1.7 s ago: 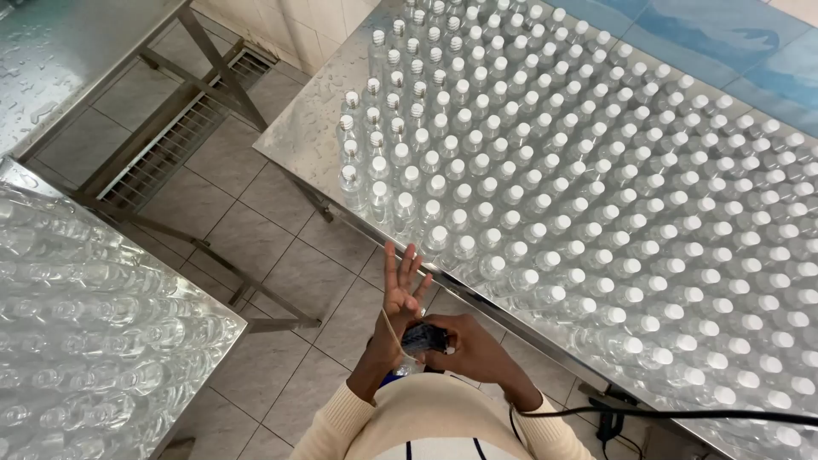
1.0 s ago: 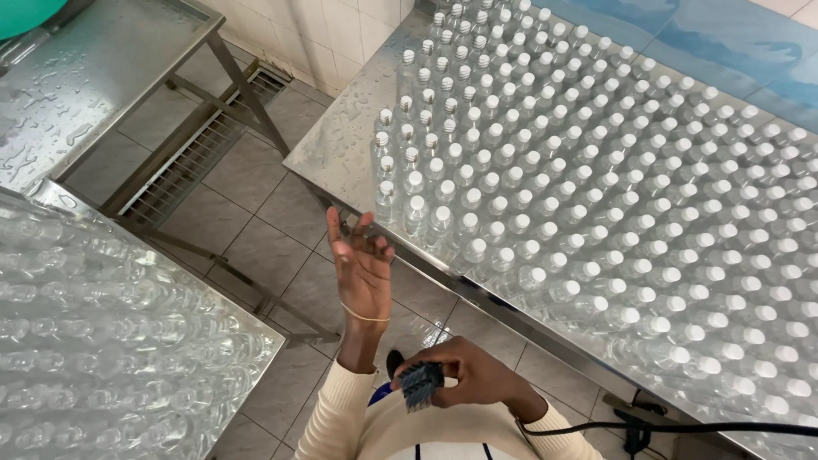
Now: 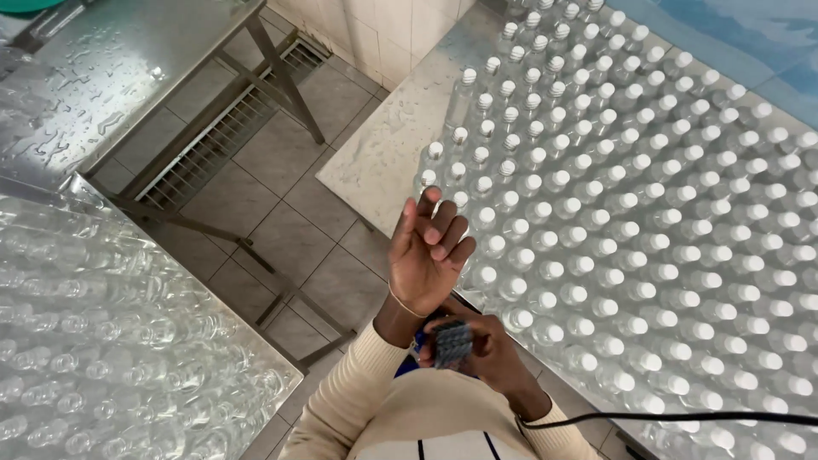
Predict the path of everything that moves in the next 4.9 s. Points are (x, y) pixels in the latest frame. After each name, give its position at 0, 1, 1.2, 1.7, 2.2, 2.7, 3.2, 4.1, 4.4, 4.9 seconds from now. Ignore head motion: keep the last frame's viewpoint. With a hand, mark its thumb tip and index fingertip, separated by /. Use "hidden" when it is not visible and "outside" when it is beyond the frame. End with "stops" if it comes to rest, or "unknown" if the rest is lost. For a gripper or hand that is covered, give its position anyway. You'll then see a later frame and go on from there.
bundle of dark printed plastic cap seals: (451, 342) (461, 196) (443, 197) (440, 223) (475, 241) (471, 271) (440, 267) (390, 251) (390, 250) (416, 233)
clear printed cap seal: hidden hidden hidden hidden hidden hidden (464, 237) (443, 204) (437, 205) (434, 210)
left hand: (414, 203)/(436, 197) (457, 208)/(478, 193) (451, 191)/(454, 206) (449, 213)/(450, 229) (476, 225)/(485, 240) (484, 266)/(492, 278) (446, 256)/(458, 266) (392, 239)/(408, 242) (392, 239)/(409, 242) (431, 230)/(435, 222)
right hand: (438, 362)/(425, 330) (458, 206)/(463, 191) (439, 216)/(456, 197) (440, 235)/(464, 220) (497, 249)/(503, 234) (485, 284)/(477, 251) (464, 243)/(460, 217) (451, 206)/(443, 193) (440, 210)/(434, 199) (438, 213)/(434, 202)

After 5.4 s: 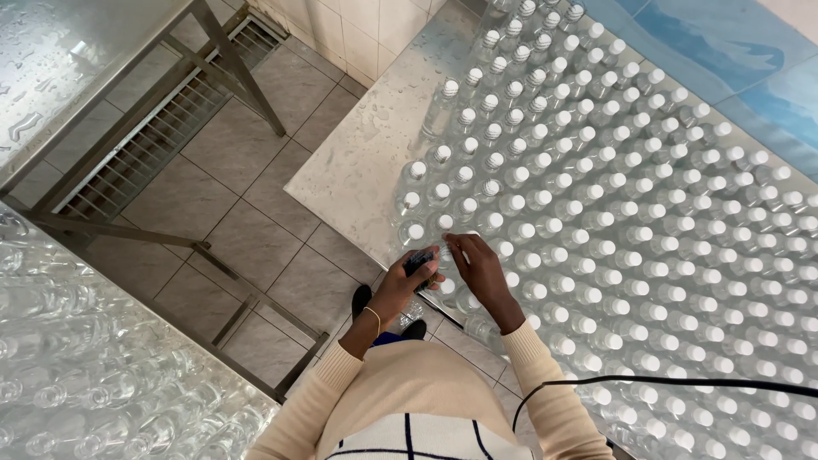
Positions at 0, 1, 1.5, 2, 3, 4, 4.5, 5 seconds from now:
bundle of dark printed plastic cap seals: (421, 266) (397, 266) (437, 298) (444, 310) (410, 283) (427, 301) (425, 311) (393, 283)
left hand: (434, 263)/(436, 250) (408, 257)/(415, 252) (453, 292)/(462, 297) (463, 315)/(468, 315) (422, 278)/(432, 278) (437, 291)/(450, 297) (441, 309)/(444, 317) (408, 279)/(411, 281)
right hand: (450, 244)/(444, 237) (448, 265)/(449, 248) (452, 303)/(457, 284) (461, 307)/(457, 280) (473, 239)/(477, 230) (450, 296)/(453, 265) (457, 298)/(460, 275) (456, 284)/(449, 277)

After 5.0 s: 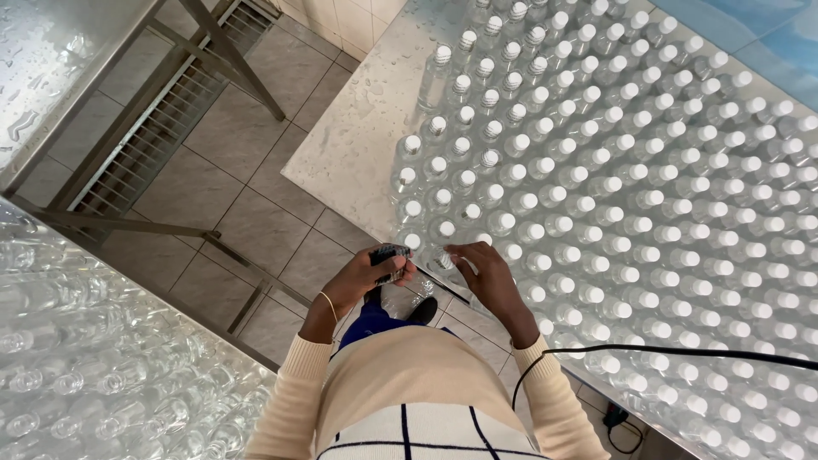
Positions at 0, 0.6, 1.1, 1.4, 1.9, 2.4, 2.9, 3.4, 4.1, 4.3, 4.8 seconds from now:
bundle of dark printed plastic cap seals: (390, 262) (408, 266) (430, 279) (449, 296) (440, 280) (436, 278) (448, 284) (461, 305) (421, 268) (431, 275) (435, 276)
clear printed cap seal: (449, 259) (467, 256) stops
left hand: (404, 258)/(409, 260) (422, 262)/(431, 264) (442, 275)/(452, 277) (468, 299)/(472, 302) (455, 276)/(460, 284) (452, 275)/(459, 281) (462, 279)/(467, 287) (480, 310)/(481, 315) (435, 268)/(442, 268) (445, 274)/(451, 274) (449, 275)/(456, 278)
right hand: (455, 260)/(447, 253) (446, 273)/(446, 247) (459, 282)/(461, 261) (468, 297)/(467, 278) (493, 231)/(495, 222) (486, 251)/(490, 245) (482, 268)/(487, 255) (480, 308)/(482, 293) (489, 278)/(481, 270) (481, 283)/(481, 280) (480, 286)/(483, 283)

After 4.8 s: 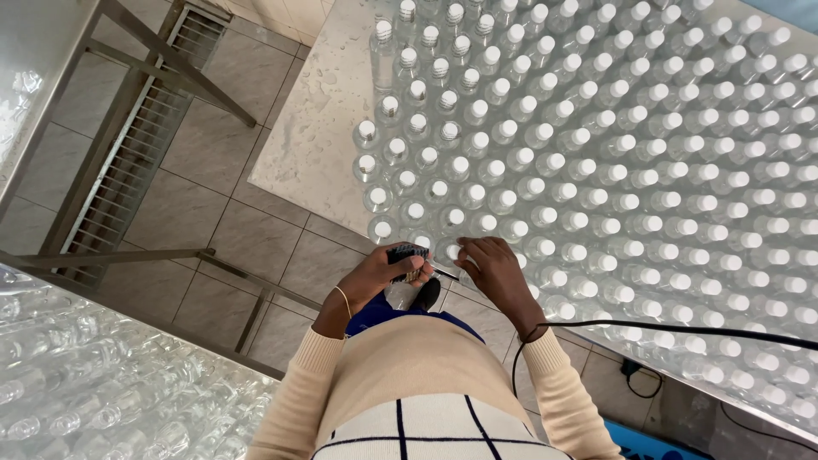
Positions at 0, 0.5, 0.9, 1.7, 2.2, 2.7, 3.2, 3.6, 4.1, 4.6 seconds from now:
bundle of dark printed plastic cap seals: (408, 261) (429, 270) (449, 287) (428, 270) (417, 263) (406, 258) (405, 257) (406, 258) (422, 267) (431, 273)
clear printed cap seal: (454, 252) (444, 232) stops
left hand: (421, 258)/(430, 259) (441, 265)/(450, 271) (467, 291)/(472, 296) (440, 266)/(449, 271) (430, 258)/(439, 264) (419, 250)/(427, 259) (418, 250)/(426, 259) (419, 252)/(426, 259) (438, 257)/(447, 268) (447, 267)/(453, 276)
right hand: (459, 262)/(461, 259) (464, 268)/(472, 256) (467, 289)/(473, 277) (460, 154)/(454, 141) (459, 154)/(453, 145) (463, 152)/(460, 141) (462, 176)/(461, 168) (458, 176)/(460, 167) (439, 275)/(442, 256) (456, 263)/(456, 249)

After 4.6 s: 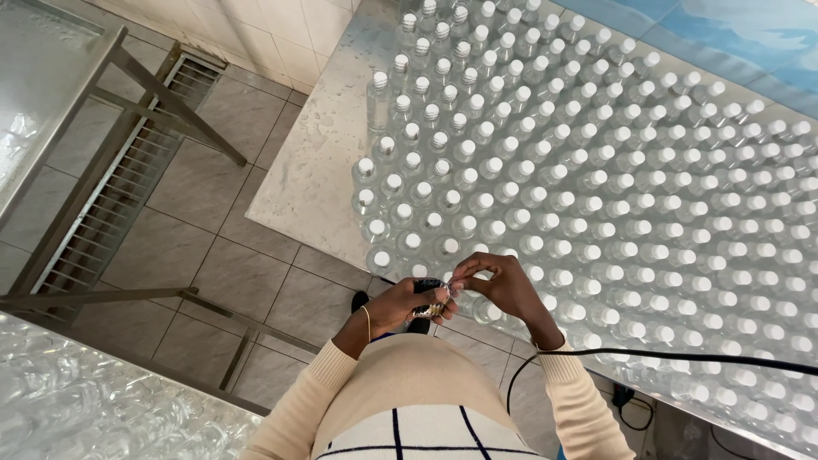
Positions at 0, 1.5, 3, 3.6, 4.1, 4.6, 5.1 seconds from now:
bundle of dark printed plastic cap seals: (431, 296) (427, 286) (431, 289) (433, 293) (434, 295) (439, 297) (451, 316)
clear printed cap seal: (454, 287) (469, 222) stops
left hand: (446, 290)/(452, 298) (436, 272)/(444, 283) (444, 277)/(450, 288) (447, 282)/(453, 294) (448, 284)/(455, 294) (450, 286)/(458, 297) (469, 312)/(472, 322)
right hand: (454, 286)/(454, 273) (458, 253)/(462, 229) (488, 247)/(481, 239) (482, 260)/(477, 242) (483, 264)/(479, 245) (476, 282)/(479, 257) (477, 313)/(475, 295)

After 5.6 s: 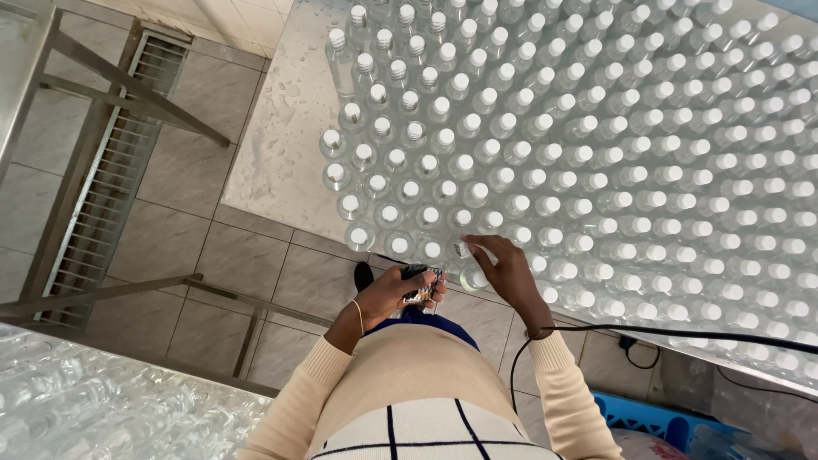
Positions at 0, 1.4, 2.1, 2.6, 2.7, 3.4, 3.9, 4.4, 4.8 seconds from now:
bundle of dark printed plastic cap seals: (422, 284) (436, 286) (438, 286) (440, 286) (440, 287) (456, 301) (452, 294) (446, 289) (456, 290)
left hand: (433, 273)/(441, 283) (451, 281)/(456, 291) (451, 281)/(457, 292) (454, 283)/(459, 293) (455, 282)/(460, 292) (476, 297)/(484, 305) (467, 287)/(473, 299) (459, 280)/(465, 293) (470, 282)/(476, 293)
right hand: (471, 249)/(462, 240) (483, 270)/(480, 261) (491, 276)/(484, 265) (485, 288)/(487, 286) (483, 287)/(485, 283) (468, 305)/(467, 282) (494, 261)/(497, 247) (501, 265)/(497, 254) (496, 264)/(496, 241)

